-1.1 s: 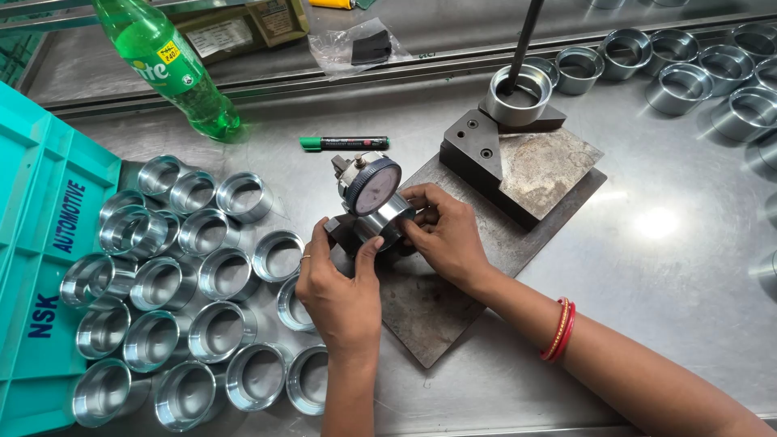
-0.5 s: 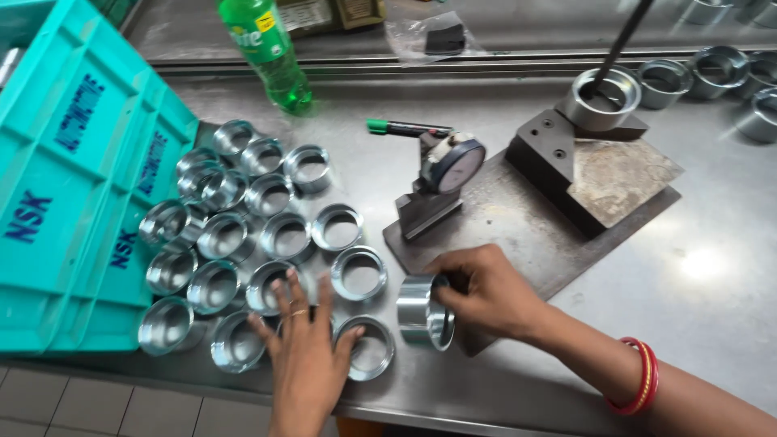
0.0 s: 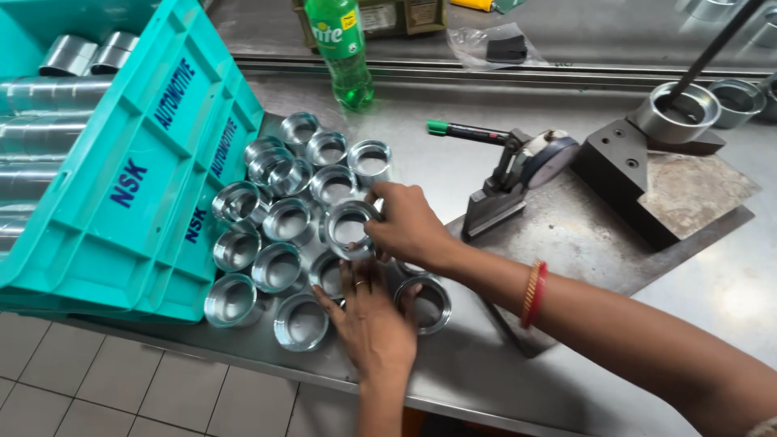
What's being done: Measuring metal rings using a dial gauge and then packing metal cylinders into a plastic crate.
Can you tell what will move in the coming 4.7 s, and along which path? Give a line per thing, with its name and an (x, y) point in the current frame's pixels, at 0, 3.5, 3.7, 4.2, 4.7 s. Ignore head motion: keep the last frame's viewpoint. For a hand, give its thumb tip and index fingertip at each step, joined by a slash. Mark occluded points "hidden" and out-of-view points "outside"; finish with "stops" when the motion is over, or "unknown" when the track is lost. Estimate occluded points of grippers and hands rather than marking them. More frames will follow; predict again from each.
shiny steel ring: (352, 228) (344, 193) stops
shiny steel ring: (734, 102) outside (735, 323) (538, 243) (509, 218)
right hand: (372, 224)/(369, 208) outside (737, 359)/(730, 333) (563, 254)/(544, 223) (529, 221)/(527, 214)

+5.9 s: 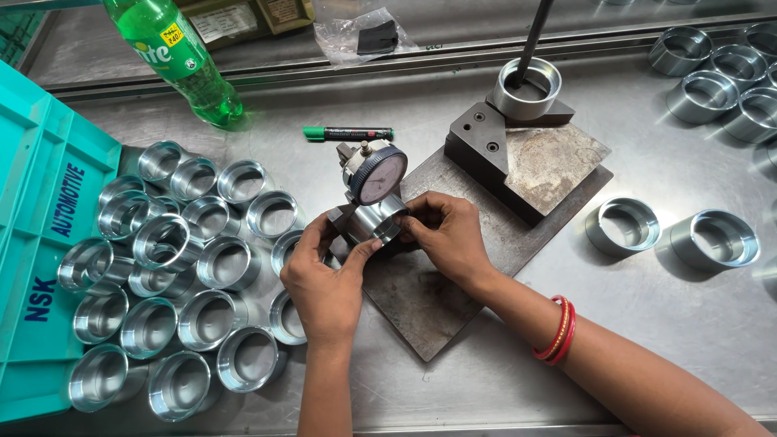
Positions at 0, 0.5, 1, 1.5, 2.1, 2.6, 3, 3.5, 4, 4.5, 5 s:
shiny steel ring: (378, 218) (378, 216) (380, 215) (380, 215) (380, 216) (374, 233) (181, 312) (64, 316) (85, 314) stops
shiny steel ring: (624, 227) (624, 227) (624, 227) (624, 227) (624, 227) (624, 227) (624, 227) (598, 234) (534, 256) (360, 243) (353, 233)
left hand: (379, 241)/(340, 213) (381, 237)/(347, 217) (382, 234)/(346, 216) (384, 234)/(351, 219) (386, 232)/(350, 221) (368, 257)/(317, 247) (175, 316)/(174, 333) (54, 329)/(63, 356) (351, 325)/(336, 286) (354, 281)/(340, 255) (340, 266)/(318, 236)
right hand: (405, 218)/(401, 214) (405, 217)/(400, 213) (403, 217)/(402, 214) (403, 218)/(404, 212) (403, 218)/(405, 208) (396, 229)/(394, 219) (364, 299)/(363, 266) (565, 271)/(594, 253) (544, 293)/(547, 256) (387, 247)/(367, 221) (378, 229)/(373, 225)

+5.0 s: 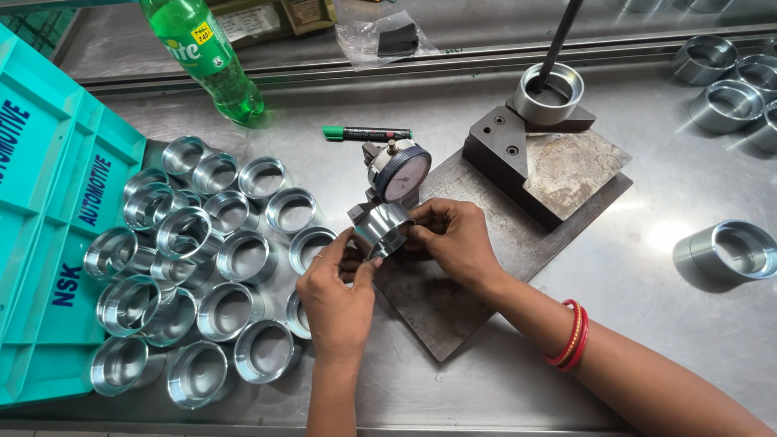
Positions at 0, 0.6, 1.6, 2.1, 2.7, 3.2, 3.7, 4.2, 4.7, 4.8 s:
shiny steel ring: (382, 229) (400, 219) (402, 217) (404, 214) (401, 277) (206, 273) (183, 285) stops
left hand: (375, 260)/(355, 229) (398, 242)/(358, 213) (404, 237)/(368, 216) (407, 233)/(369, 216) (308, 316)/(237, 302) (276, 335)/(203, 323) (314, 331)/(246, 295) (346, 304)/(301, 248) (326, 261)/(286, 237) (330, 258)/(288, 230)
right hand: (410, 226)/(405, 222) (423, 221)/(416, 214) (431, 217)/(425, 206) (428, 214)/(424, 202) (409, 259)/(396, 242) (223, 262)/(237, 258) (295, 318)/(296, 303) (528, 288)/(523, 274) (588, 277)/(584, 264) (602, 277)/(597, 265)

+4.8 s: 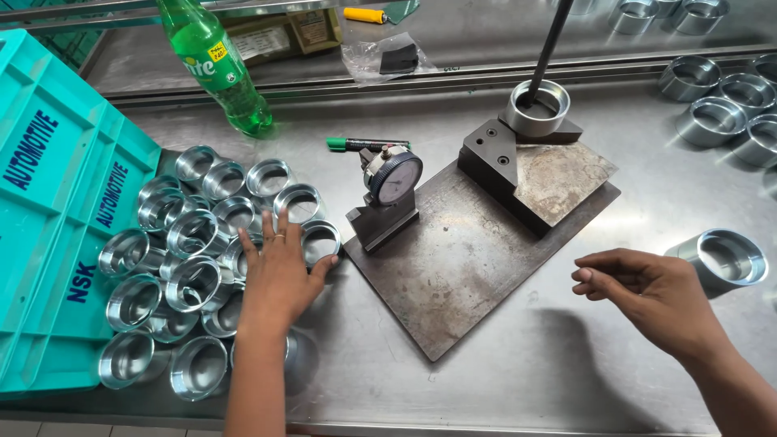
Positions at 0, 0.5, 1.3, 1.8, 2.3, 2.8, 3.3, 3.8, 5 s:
shiny steel ring: (722, 262) (732, 252) (537, 280) (382, 238) (381, 228) (392, 218) (395, 216) (395, 216) (393, 269)
left hand: (333, 256)/(295, 229) (343, 248)/(296, 225) (444, 304)/(428, 260) (380, 268)/(363, 240) (372, 255)/(356, 230) (389, 240)/(350, 205) (394, 232)/(358, 205) (396, 230)/(363, 208) (316, 268)/(289, 252)
right hand: (586, 274)/(583, 264) (707, 253)/(728, 237) (555, 302)/(536, 268) (412, 231)/(402, 214) (406, 224)/(404, 219) (418, 216)/(413, 208) (422, 214)/(417, 207) (423, 214)/(417, 207) (402, 250)/(396, 235)

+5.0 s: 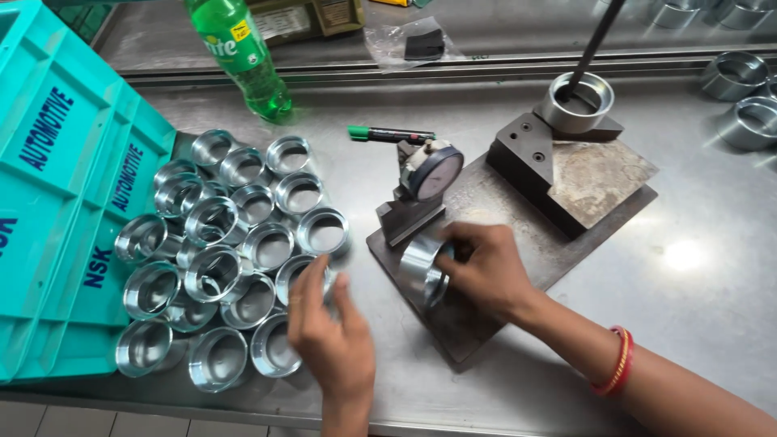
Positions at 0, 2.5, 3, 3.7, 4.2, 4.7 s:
shiny steel ring: (422, 272) (256, 238) stops
shiny steel ring: (754, 123) (774, 185) outside (675, 301) (448, 249) (422, 229)
shiny steel ring: (733, 75) (727, 127) (720, 195) (687, 234) stops
shiny steel ring: hidden outside outside (761, 246) stops
shiny steel ring: hidden outside outside (757, 197) stops
right hand: (437, 253)/(430, 238) (727, 156)/(737, 143) (717, 229)/(726, 213) (656, 334)/(656, 312) (467, 258)/(449, 225) (443, 230)/(439, 219)

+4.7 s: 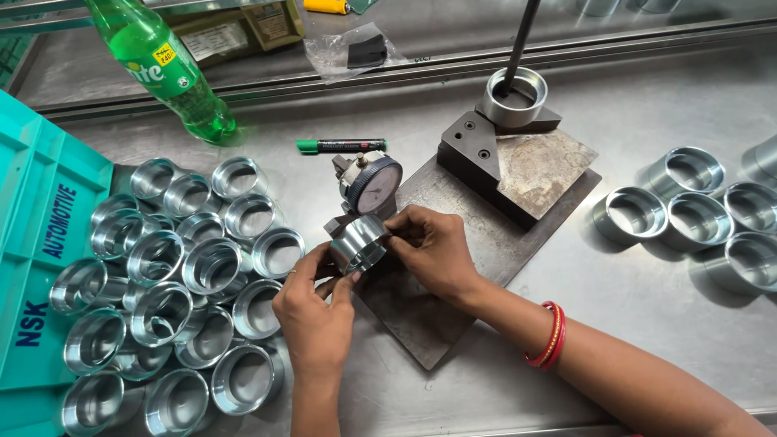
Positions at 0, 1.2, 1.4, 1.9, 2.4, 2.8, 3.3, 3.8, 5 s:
shiny steel ring: (361, 244) (366, 233) (366, 231) (366, 229) (368, 227) (369, 225) (370, 224) (372, 223) (137, 365)
left hand: (353, 273)/(331, 243) (367, 254)/(329, 231) (367, 252)/(327, 231) (370, 249)/(332, 232) (372, 246)/(334, 232) (373, 246)/(335, 233) (374, 246)/(335, 233) (375, 244)/(337, 234) (164, 405)/(116, 390)
right hand: (390, 239)/(385, 228) (391, 230)/(385, 228) (391, 229)/(385, 227) (392, 229)/(385, 226) (392, 229)/(388, 219) (392, 229)/(389, 214) (393, 228)/(391, 212) (393, 226)/(390, 210) (175, 353)/(197, 339)

